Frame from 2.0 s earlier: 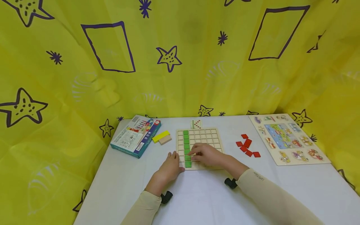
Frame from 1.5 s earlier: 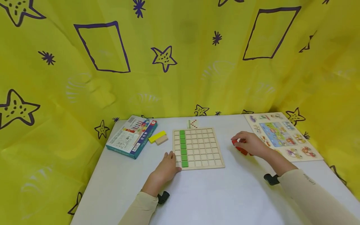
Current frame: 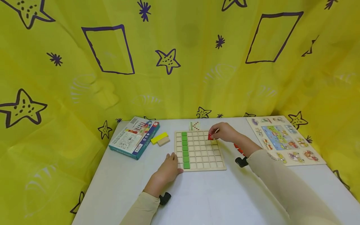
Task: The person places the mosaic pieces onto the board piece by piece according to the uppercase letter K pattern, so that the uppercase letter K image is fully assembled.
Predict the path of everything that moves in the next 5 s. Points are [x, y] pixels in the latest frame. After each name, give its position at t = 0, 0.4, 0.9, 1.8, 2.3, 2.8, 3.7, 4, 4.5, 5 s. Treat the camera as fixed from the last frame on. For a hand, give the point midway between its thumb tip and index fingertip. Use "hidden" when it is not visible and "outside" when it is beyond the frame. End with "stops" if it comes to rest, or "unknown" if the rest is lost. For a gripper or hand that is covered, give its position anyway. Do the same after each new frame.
red square mosaic tile: [210, 137] [196, 142] [191, 147] stops
red square mosaic tile: [246, 154] [246, 154] [246, 154] [246, 154] [246, 154] [246, 154] [246, 152] [237, 140] [214, 133] [199, 138]
right hand: [213, 137] [198, 142] [193, 147] [193, 145] [215, 138] [244, 148] [249, 151] [240, 140] [217, 133] [201, 138]

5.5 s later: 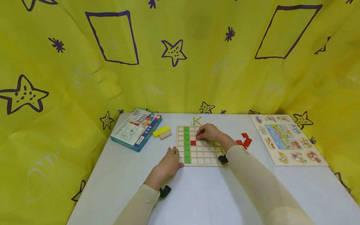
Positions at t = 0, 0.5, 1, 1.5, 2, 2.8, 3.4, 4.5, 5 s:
red square mosaic tile: [245, 147] [245, 147] [245, 147] [245, 147] [245, 147] [243, 148] [241, 147] [207, 130] [203, 133]
right hand: [200, 137] [200, 137] [203, 134] [230, 132] [244, 146] [244, 150] [244, 147] [210, 129] [206, 132]

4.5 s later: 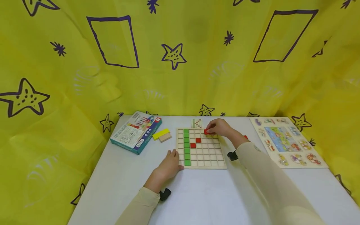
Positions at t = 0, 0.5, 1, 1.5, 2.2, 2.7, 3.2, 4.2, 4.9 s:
red square mosaic tile: hidden hidden hidden hidden [249, 142] [248, 142] [249, 142] [212, 128] [209, 131]
right hand: [210, 132] [206, 135] [206, 135] [217, 129] [249, 141] [250, 142] [250, 140] [215, 128] [212, 130]

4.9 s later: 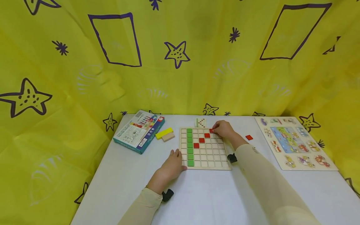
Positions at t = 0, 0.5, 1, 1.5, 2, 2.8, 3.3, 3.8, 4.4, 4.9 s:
red square mosaic tile: [251, 147] [251, 147] [251, 147] [251, 147] [251, 147] [248, 146] [227, 141] [206, 148] [202, 151] [202, 151]
right hand: [215, 131] [214, 131] [221, 126] [245, 135] [253, 146] [250, 144] [230, 141] [209, 148] [205, 150] [205, 151]

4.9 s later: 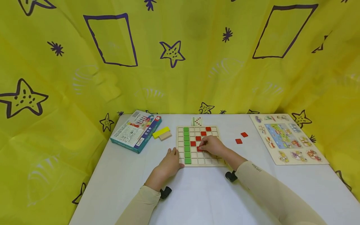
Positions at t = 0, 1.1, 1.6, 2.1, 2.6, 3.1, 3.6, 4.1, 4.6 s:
red square mosaic tile: [238, 141] [238, 141] [239, 141] [239, 142] [225, 143] [210, 153] [207, 155] stops
right hand: [202, 149] [236, 136] [241, 142] [242, 142] [228, 142] [213, 151] [209, 154] [210, 155] [213, 149]

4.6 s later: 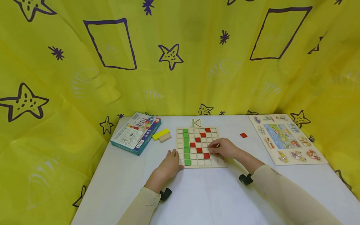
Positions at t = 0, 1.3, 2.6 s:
red square mosaic tile: [244, 135] [243, 134] [217, 155]
right hand: [212, 150] [246, 136] [221, 153]

